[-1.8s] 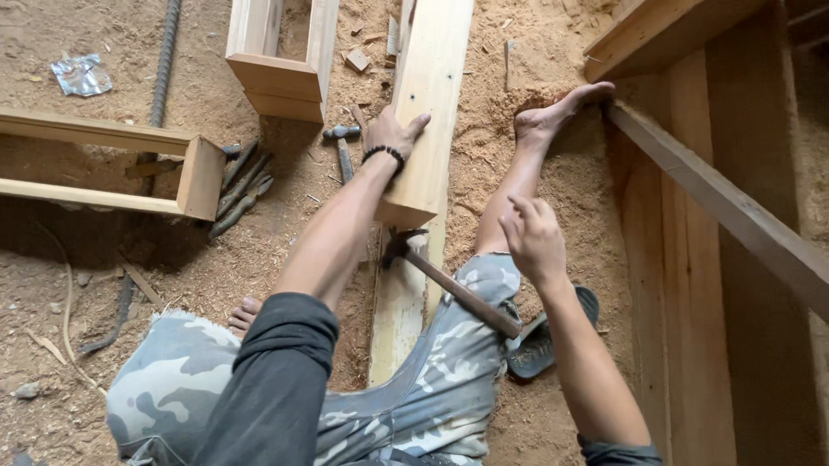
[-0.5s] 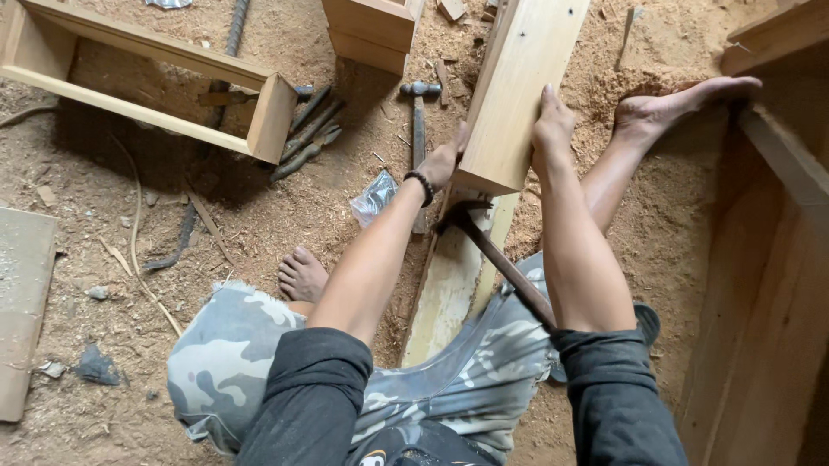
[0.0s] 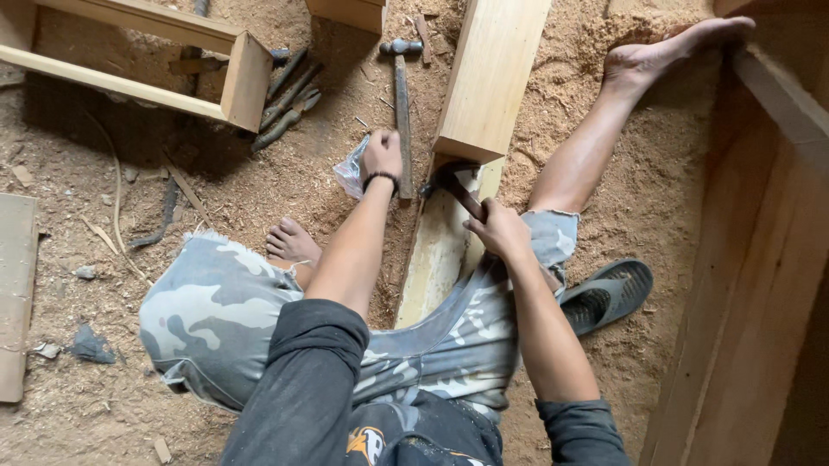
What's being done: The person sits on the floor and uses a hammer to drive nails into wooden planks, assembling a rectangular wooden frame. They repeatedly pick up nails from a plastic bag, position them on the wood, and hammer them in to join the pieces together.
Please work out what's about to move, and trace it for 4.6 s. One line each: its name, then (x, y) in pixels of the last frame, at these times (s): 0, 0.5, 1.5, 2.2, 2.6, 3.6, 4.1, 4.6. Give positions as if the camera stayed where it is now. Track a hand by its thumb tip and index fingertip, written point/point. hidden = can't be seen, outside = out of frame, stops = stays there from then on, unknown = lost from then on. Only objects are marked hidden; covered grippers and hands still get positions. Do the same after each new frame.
long rectangular wooden frame: (496, 67) (496, 67) (496, 67) (510, 40) (510, 30) (515, 24) (514, 23) (508, 28)
claw hammer with dark handle: (473, 207) (476, 211) (486, 221) (538, 226) (556, 208) (574, 180) (607, 180) (620, 174)
small metal nail: hidden hidden (428, 105) (500, 136) (501, 133) (508, 140) stops
left hand: (407, 130)/(404, 138) (381, 191)/(374, 182) (442, 103)/(442, 103) (503, 139)/(502, 137) (503, 138)/(501, 135) (508, 146)/(508, 143) (493, 132)/(494, 118) (477, 109)/(462, 101)
right hand: (466, 228)/(482, 220) (475, 235)/(488, 223) (494, 258)/(499, 243) (525, 266)/(540, 249) (539, 248)/(559, 233) (572, 235)/(592, 191) (605, 238)/(632, 194) (607, 236)/(640, 189)

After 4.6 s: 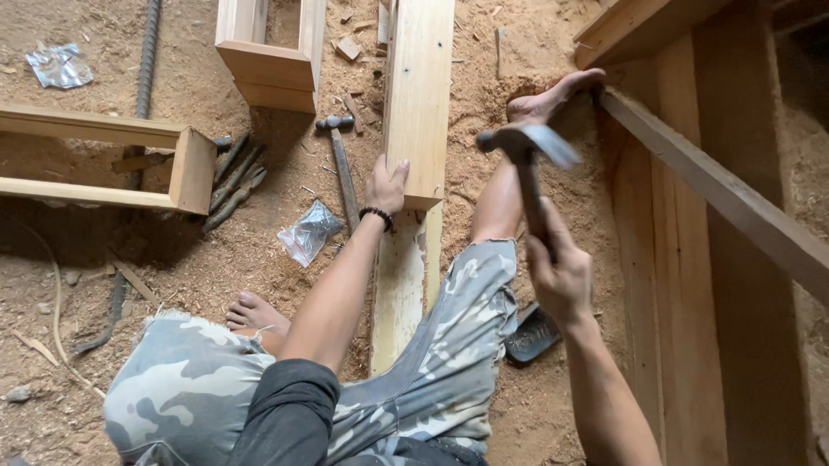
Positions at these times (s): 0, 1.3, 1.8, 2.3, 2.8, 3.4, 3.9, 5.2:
long rectangular wooden frame: (420, 97) (416, 108) (414, 105) (413, 107) (413, 109) (421, 134) stops
claw hammer with dark handle: (531, 197) (610, 243) (574, 223) (478, 227) (469, 230) (459, 218) (457, 214) (458, 221)
left hand: (409, 163)/(395, 158) (411, 162)/(399, 157) (401, 165)/(388, 160) (404, 168)/(391, 163) (403, 169)/(387, 165) (355, 205)/(356, 212) (345, 259)/(337, 257) (405, 178)/(401, 174)
right hand: (530, 247)/(545, 205) (551, 246)/(531, 254) (532, 250)/(567, 226) (479, 258)/(479, 231) (472, 263)/(477, 244) (453, 251)/(464, 224) stops

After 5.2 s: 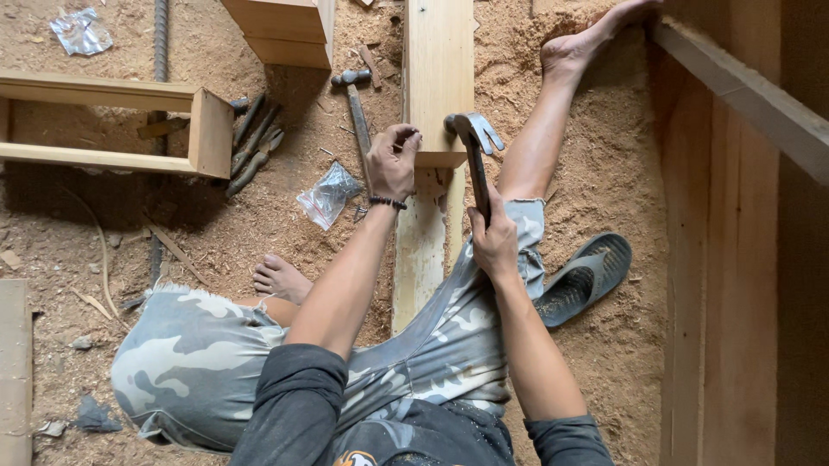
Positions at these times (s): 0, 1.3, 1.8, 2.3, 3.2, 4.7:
long rectangular wooden frame: (439, 75) (435, 55) (432, 50) (437, 28) (434, 30) (430, 53)
claw hammer with dark handle: (479, 181) (463, 180) (465, 183) (463, 172) (625, 183) (497, 166)
small metal nail: (403, 140) (419, 142) (419, 140) (427, 148) (427, 148) hidden
left hand: (421, 134)/(416, 131) (428, 141)/(427, 140) (426, 142)/(425, 140) (411, 106)/(418, 123) (399, 102)/(431, 106) (388, 102)/(427, 106)
right hand: (473, 216)/(485, 189) (486, 226)/(486, 195) (489, 224)/(489, 191) (497, 219)/(492, 184) (590, 218)/(635, 184) (512, 224)/(519, 200)

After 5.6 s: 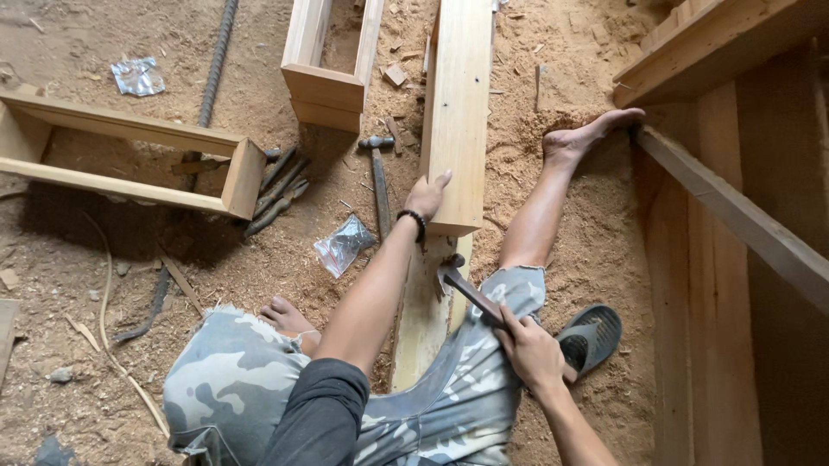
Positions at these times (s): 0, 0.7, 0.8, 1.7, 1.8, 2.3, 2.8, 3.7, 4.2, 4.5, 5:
long rectangular wooden frame: (459, 110) (479, 105) (489, 115) (509, 109) (510, 111) (493, 91) (500, 208) (473, 145) (455, 143) stops
claw hammer with dark handle: (486, 306) (495, 309) (495, 309) (495, 309) (495, 309) (495, 309) (495, 309) (495, 309) (495, 309) (489, 292) (509, 301)
left hand: (451, 176)/(425, 183) (425, 181)/(448, 189) (429, 181)/(458, 187) (432, 171)/(460, 182) (429, 169)/(457, 180) (480, 120)/(477, 127) (524, 182)/(507, 191) (387, 152)/(388, 165) (368, 265)/(361, 258) (370, 259)/(366, 262) (396, 194)/(395, 190)
right hand: (497, 338)/(503, 309) (541, 214)/(513, 211) (532, 203)/(507, 200) (540, 191)/(524, 195) (562, 190)/(539, 185) (500, 235)/(505, 225) (535, 225)/(568, 206) (503, 153)/(491, 172) (494, 179)/(488, 181) (470, 281)/(480, 279) (489, 271)/(496, 256)

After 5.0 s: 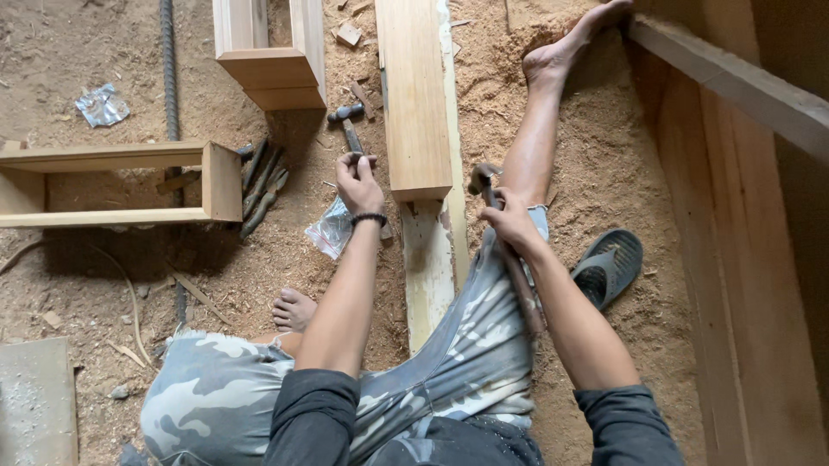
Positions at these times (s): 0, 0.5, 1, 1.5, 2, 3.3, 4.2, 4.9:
long rectangular wooden frame: (414, 91) (415, 80) (415, 83) (416, 92) (415, 80) (417, 73) (418, 83) (422, 95)
claw hammer with dark handle: (508, 246) (513, 223) (518, 209) (515, 190) (508, 194) (524, 161) (520, 173) (559, 187)
small metal nail: (355, 160) (441, 167) (443, 171) (448, 174) (448, 172) (450, 171) hidden hidden
left hand: (364, 162)/(361, 158) (446, 169)/(443, 167) (449, 174)/(446, 170) (451, 177)/(448, 175) (451, 176)/(450, 173) (424, 152)/(409, 156) stops
right hand: (479, 220)/(485, 202) (498, 213)/(507, 188) (508, 214)/(510, 183) (517, 218)/(519, 180) (504, 219)/(506, 185) (526, 192)/(526, 140) (522, 195)/(521, 168) (524, 202)/(525, 201)

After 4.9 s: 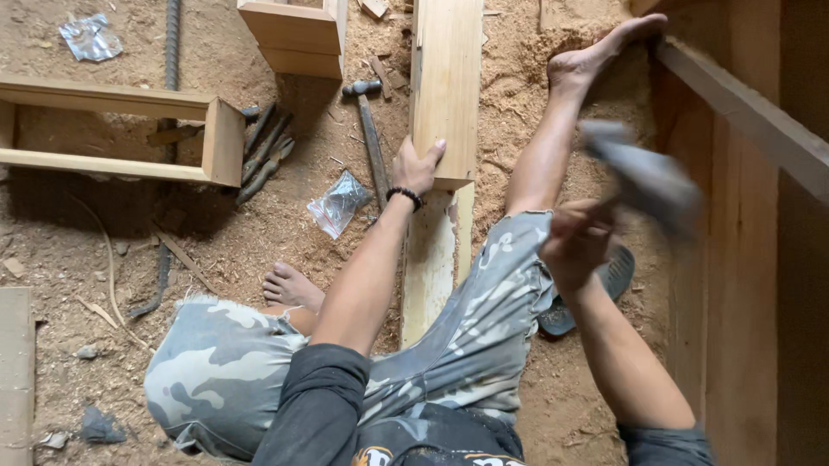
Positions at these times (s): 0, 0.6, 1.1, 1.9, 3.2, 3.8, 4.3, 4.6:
long rectangular wooden frame: (447, 84) (447, 78) (449, 66) (466, 46) (469, 64) (468, 70) (466, 79) (465, 81)
claw hammer with dark handle: (611, 205) (519, 197) (515, 235) (482, 262) stops
left hand: (450, 145)/(430, 145) (450, 147)/(428, 144) (453, 145)/(434, 142) (437, 157)/(430, 155) (406, 129)/(440, 167) (401, 130)/(436, 166) (399, 126)/(431, 163) (396, 123)/(431, 160)
right hand: (559, 212)/(559, 211) (513, 217)/(517, 197) (502, 256)/(505, 231) (500, 174)/(487, 170) (499, 193)/(515, 149) (499, 199)/(515, 153) (501, 195)/(519, 144) (499, 191)/(517, 145)

